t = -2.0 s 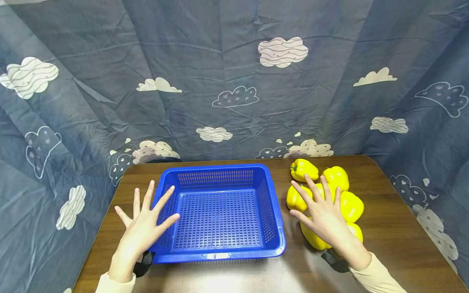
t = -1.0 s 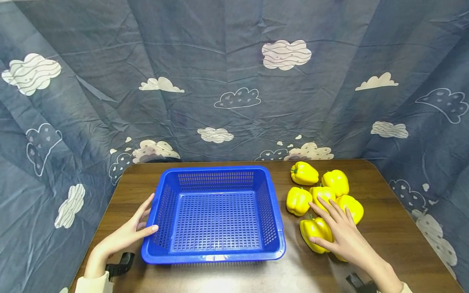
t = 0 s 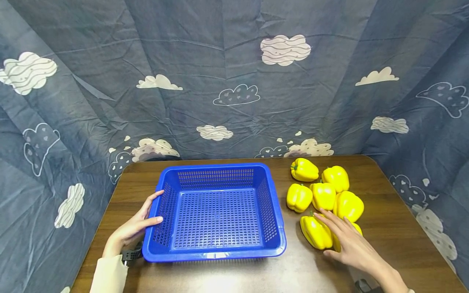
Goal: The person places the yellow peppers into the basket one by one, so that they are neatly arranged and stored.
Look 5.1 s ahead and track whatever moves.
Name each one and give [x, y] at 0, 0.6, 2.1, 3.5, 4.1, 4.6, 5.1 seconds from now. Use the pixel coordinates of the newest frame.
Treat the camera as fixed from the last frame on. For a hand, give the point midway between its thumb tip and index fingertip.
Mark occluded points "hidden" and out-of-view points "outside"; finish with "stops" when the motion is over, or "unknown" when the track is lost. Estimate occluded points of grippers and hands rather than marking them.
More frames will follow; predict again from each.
yellow bell pepper: [317, 232] [315, 231] [294, 202] [228, 195] [210, 195] [197, 194] [188, 195]
right hand: [325, 232] [324, 230] [303, 202] [238, 193] [220, 192] [206, 192] [195, 193]

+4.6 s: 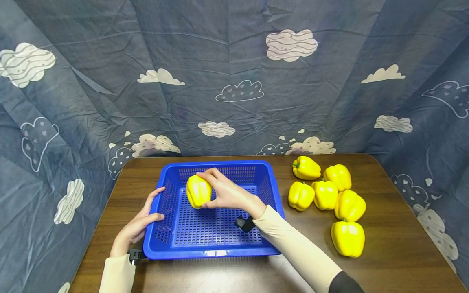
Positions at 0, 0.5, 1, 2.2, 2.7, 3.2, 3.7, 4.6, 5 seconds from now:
yellow bell pepper: [199, 191] [189, 192] [186, 193] [184, 197] stops
right hand: [208, 189] [197, 190] [193, 190] [194, 190] [211, 182] [239, 177] [258, 179] [301, 195] [306, 195]

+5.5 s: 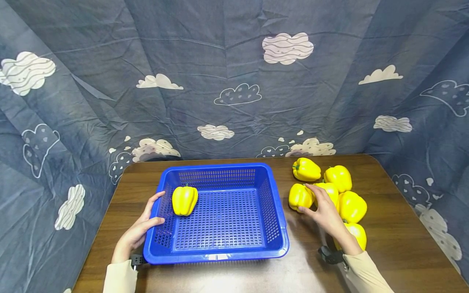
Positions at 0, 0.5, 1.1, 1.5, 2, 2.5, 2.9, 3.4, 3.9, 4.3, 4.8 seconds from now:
yellow bell pepper: [300, 197] [299, 198] [299, 200] [301, 194] [293, 184] [272, 181] [250, 181] [224, 186] [207, 187] [205, 186] [205, 191]
right hand: [309, 196] [307, 197] [307, 198] [309, 193] [303, 183] [281, 179] [260, 179] [233, 184] [217, 184] [213, 184] [214, 189]

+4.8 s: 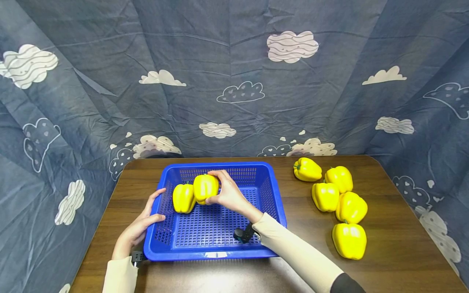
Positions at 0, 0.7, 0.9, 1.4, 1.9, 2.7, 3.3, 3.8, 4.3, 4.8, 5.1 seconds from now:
right hand: [215, 187] [217, 188] [218, 189] [216, 191] [218, 185] [239, 176] [263, 179] [285, 182] [309, 192] [332, 201] [343, 206]

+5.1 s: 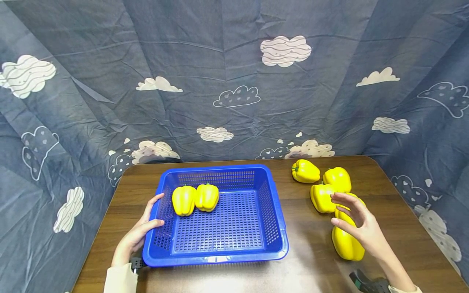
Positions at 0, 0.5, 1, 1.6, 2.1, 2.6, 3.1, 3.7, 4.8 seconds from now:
yellow bell pepper: [348, 243] [348, 243] [348, 243] [349, 240] [347, 241] [342, 237] [333, 227] [313, 212] [269, 198]
right hand: [340, 207] [350, 218] [360, 231] [360, 236] [355, 238] [352, 234] [346, 224] [325, 209] [281, 195]

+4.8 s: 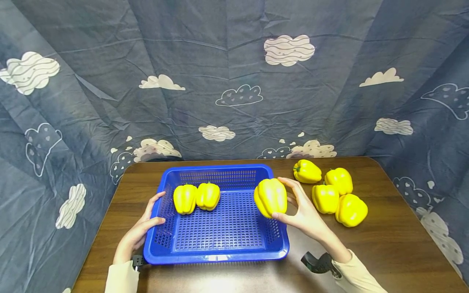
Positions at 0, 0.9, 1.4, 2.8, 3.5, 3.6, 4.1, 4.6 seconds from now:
yellow bell pepper: [270, 198] [245, 186] [235, 183] [231, 194] [229, 199] stops
right hand: [282, 195] [254, 183] [244, 179] [237, 191] [237, 194] [237, 194] [241, 187] [252, 182]

